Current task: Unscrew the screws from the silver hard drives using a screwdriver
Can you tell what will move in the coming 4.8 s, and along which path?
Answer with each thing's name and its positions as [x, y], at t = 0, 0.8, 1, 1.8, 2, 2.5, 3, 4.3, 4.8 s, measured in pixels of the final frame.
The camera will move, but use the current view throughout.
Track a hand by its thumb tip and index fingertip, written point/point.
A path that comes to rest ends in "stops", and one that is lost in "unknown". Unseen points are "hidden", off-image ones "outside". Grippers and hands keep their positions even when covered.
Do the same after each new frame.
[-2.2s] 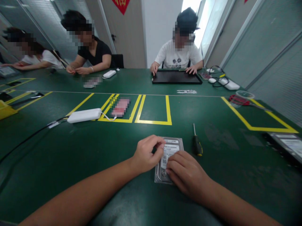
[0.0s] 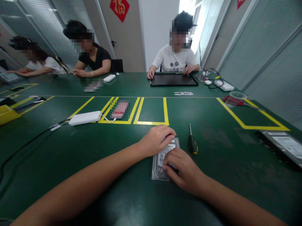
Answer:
black and yellow screwdriver: [193, 141] [193, 141] [193, 141] [193, 141] [193, 141] [193, 141] [193, 141] [193, 141] [190, 129]
left hand: [173, 136]/[174, 137] [178, 134]/[178, 135] [179, 133]/[178, 134] [179, 136]/[177, 138] [179, 136]/[177, 137] [178, 136]/[176, 138] [178, 136]/[177, 138] [173, 162]/[177, 153] [188, 178]/[178, 151]
right hand: [166, 166]/[165, 168] [166, 166]/[165, 168] [166, 167]/[165, 168] [166, 167]/[165, 168] [166, 167]/[166, 168] [166, 166]/[166, 167] [166, 166]/[165, 167] [177, 173]/[173, 171] [184, 140]/[187, 135]

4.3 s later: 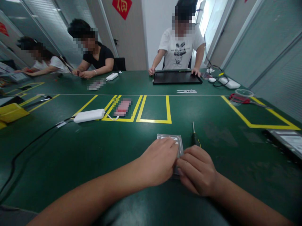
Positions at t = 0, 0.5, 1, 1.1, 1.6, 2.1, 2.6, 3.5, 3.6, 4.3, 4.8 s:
black and yellow screwdriver: [194, 138] [193, 126] [194, 128] [194, 128] [205, 125] [207, 111] [199, 110] [194, 115] [194, 116] stops
left hand: [176, 159]/[180, 151] [191, 176]/[181, 149] [191, 183]/[180, 150] stops
right hand: [180, 170]/[176, 168] [188, 138]/[190, 132] [192, 141]/[194, 138] [192, 141]/[194, 138] [205, 125]/[210, 121] [209, 113]/[213, 104] [199, 106]/[200, 102] [193, 109]/[193, 107] [192, 110]/[193, 108] stops

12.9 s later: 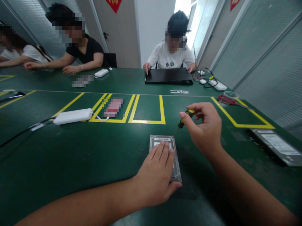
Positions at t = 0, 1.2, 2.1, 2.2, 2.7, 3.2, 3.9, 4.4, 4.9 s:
black and yellow screwdriver: [183, 121] [183, 121] [183, 120] [183, 120] [183, 121] [180, 119] [200, 108] [201, 133] [188, 141]
right hand: [184, 113]/[187, 109] [184, 113]/[184, 109] [187, 114]/[184, 108] [185, 114]/[184, 108] [184, 114]/[185, 107] [175, 120]/[178, 116] [193, 107]/[194, 106] [195, 134]/[193, 128] [195, 146]/[183, 139]

